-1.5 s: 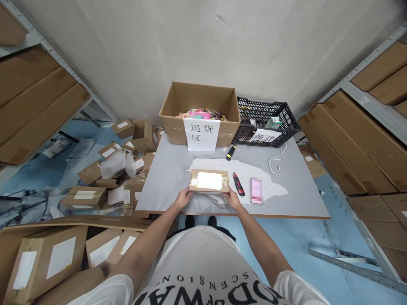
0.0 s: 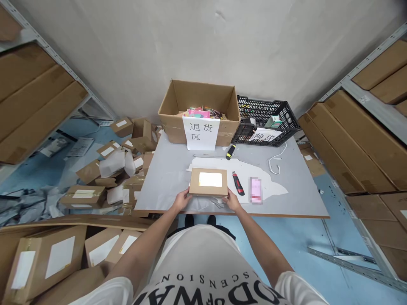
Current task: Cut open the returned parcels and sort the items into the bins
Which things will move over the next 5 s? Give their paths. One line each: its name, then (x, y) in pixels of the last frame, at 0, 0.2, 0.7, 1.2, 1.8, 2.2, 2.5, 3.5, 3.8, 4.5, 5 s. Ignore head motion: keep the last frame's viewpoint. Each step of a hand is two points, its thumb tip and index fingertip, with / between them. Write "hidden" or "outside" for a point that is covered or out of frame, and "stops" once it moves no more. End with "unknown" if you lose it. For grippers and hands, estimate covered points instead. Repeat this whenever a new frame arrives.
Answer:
red and black utility knife: (238, 183) (238, 183) (238, 183) (238, 183) (237, 180) (242, 179) (241, 177) (195, 180) (196, 179) (228, 178) (239, 181)
left hand: (194, 195)/(193, 187) (194, 193)/(194, 187) (192, 178)/(192, 177) (194, 183)/(192, 179) (198, 195)/(197, 184) (202, 202)/(204, 189) stops
right hand: (224, 198)/(224, 186) (223, 196)/(223, 186) (226, 176)/(226, 182) (232, 178)/(230, 180) (238, 188)/(238, 181) (240, 184)/(241, 176) (240, 183)/(241, 173) (209, 181)/(201, 176) (209, 180)/(201, 177) (239, 178)/(227, 178) (254, 182)/(238, 179)

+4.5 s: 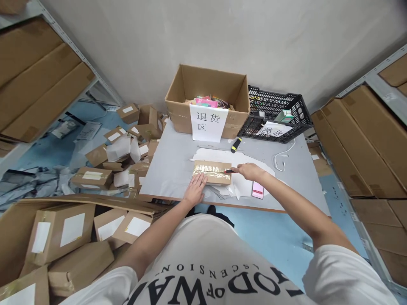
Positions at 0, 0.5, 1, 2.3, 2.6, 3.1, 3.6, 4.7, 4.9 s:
red and black utility knife: (234, 170) (243, 174) (243, 181) (244, 191) (243, 194) (252, 197) (240, 175) (222, 145) (227, 146)
left hand: (202, 194)/(207, 178) (203, 194)/(208, 177) (207, 186)/(209, 176) (208, 183)/(210, 173) (209, 183)/(210, 172) (209, 184)/(211, 173) (187, 163)/(193, 164) (186, 181)/(201, 182) (183, 175)/(195, 183)
right hand: (243, 172)/(232, 171) (259, 177)/(243, 172) (247, 185)/(246, 177) (246, 194)/(243, 187) (245, 197)/(242, 190) (253, 199)/(253, 192) (240, 178)/(239, 177) (222, 145)/(222, 145) (227, 147)/(228, 146)

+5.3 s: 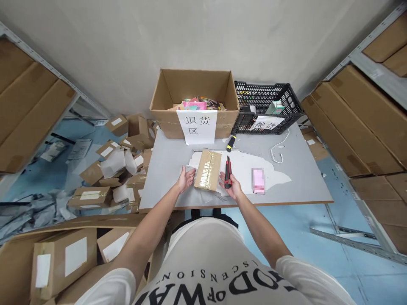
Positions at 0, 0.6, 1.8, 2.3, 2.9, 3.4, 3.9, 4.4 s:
red and black utility knife: (228, 173) (224, 165) (238, 172) (233, 172) (237, 180) (239, 176) (240, 175) (241, 181)
left hand: (183, 166)/(197, 169) (187, 179)/(201, 176) (176, 170)/(187, 168) (192, 176)/(190, 171) (207, 176)/(203, 168) (210, 178)/(205, 164) (210, 178)/(204, 164) (210, 181)/(202, 164)
right hand: (230, 172)/(227, 170) (225, 165)/(222, 164) (239, 173)/(237, 173) (235, 173)/(234, 173) (239, 182)/(237, 177) (241, 179)/(238, 174) (243, 178)/(239, 174) (244, 184)/(240, 180)

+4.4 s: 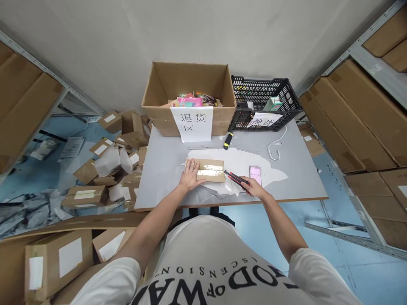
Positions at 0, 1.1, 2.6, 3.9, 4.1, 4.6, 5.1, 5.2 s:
red and black utility knife: (237, 180) (235, 173) hidden (226, 183) stops
left hand: (206, 180)/(198, 163) (205, 180)/(198, 164) (206, 195)/(203, 177) (203, 190)/(202, 178) (199, 182)/(199, 171) (191, 187)/(191, 163) stops
right hand: (241, 183)/(236, 179) (231, 178)/(237, 171) (210, 168)/(206, 160) (210, 152)/(212, 149) (212, 153)/(212, 147) (206, 180)/(205, 167) (211, 183)/(212, 178) (212, 184)/(213, 177)

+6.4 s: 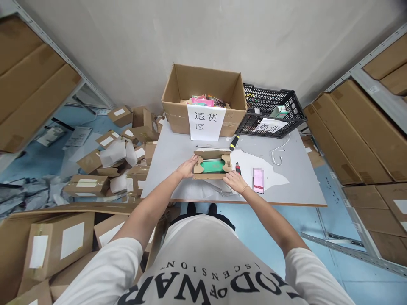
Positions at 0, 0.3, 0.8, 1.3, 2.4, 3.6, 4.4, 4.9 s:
small brown cardboard parcel: (212, 167) (213, 169) (212, 166) (212, 166) (213, 168) (215, 167) (199, 158) (195, 154)
green and white product box: (212, 166) (212, 166) (212, 166) (212, 166) (210, 169) (211, 161) (242, 147) (230, 168)
left hand: (195, 174)/(199, 158) (195, 173)/(200, 158) (201, 169)/(207, 163) (207, 177)/(197, 164) (205, 182)/(195, 166) (210, 184)/(207, 174) (185, 169)/(190, 168) (185, 169)/(186, 164)
right hand: (226, 178)/(224, 182) (223, 185)/(224, 184) (224, 169)/(222, 171) (225, 173)/(229, 163) (225, 170)/(221, 167) (220, 167)/(218, 157) (253, 156)/(253, 145) (232, 174)/(233, 166)

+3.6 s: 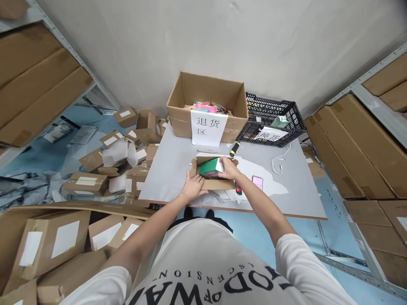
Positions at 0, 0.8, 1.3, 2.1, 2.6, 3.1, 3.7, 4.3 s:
small brown cardboard parcel: (214, 173) (199, 163) (195, 159) stops
green and white product box: (211, 167) (241, 155) (228, 175) (228, 177) (228, 176) (227, 176) (230, 175) (232, 172)
left hand: (208, 190)/(206, 180) (184, 174)/(189, 172) (185, 173)/(186, 169) (228, 185)/(222, 169) (231, 181)/(226, 168) (225, 183)/(223, 170) (231, 183)/(228, 165) (231, 176)/(232, 168)
right hand: (219, 173)/(218, 163) (252, 163)/(252, 153) (231, 181)/(232, 173) (233, 177)/(230, 172) (231, 180)/(229, 171) (231, 180)/(230, 174) (237, 164)/(239, 159) (232, 178)/(230, 173)

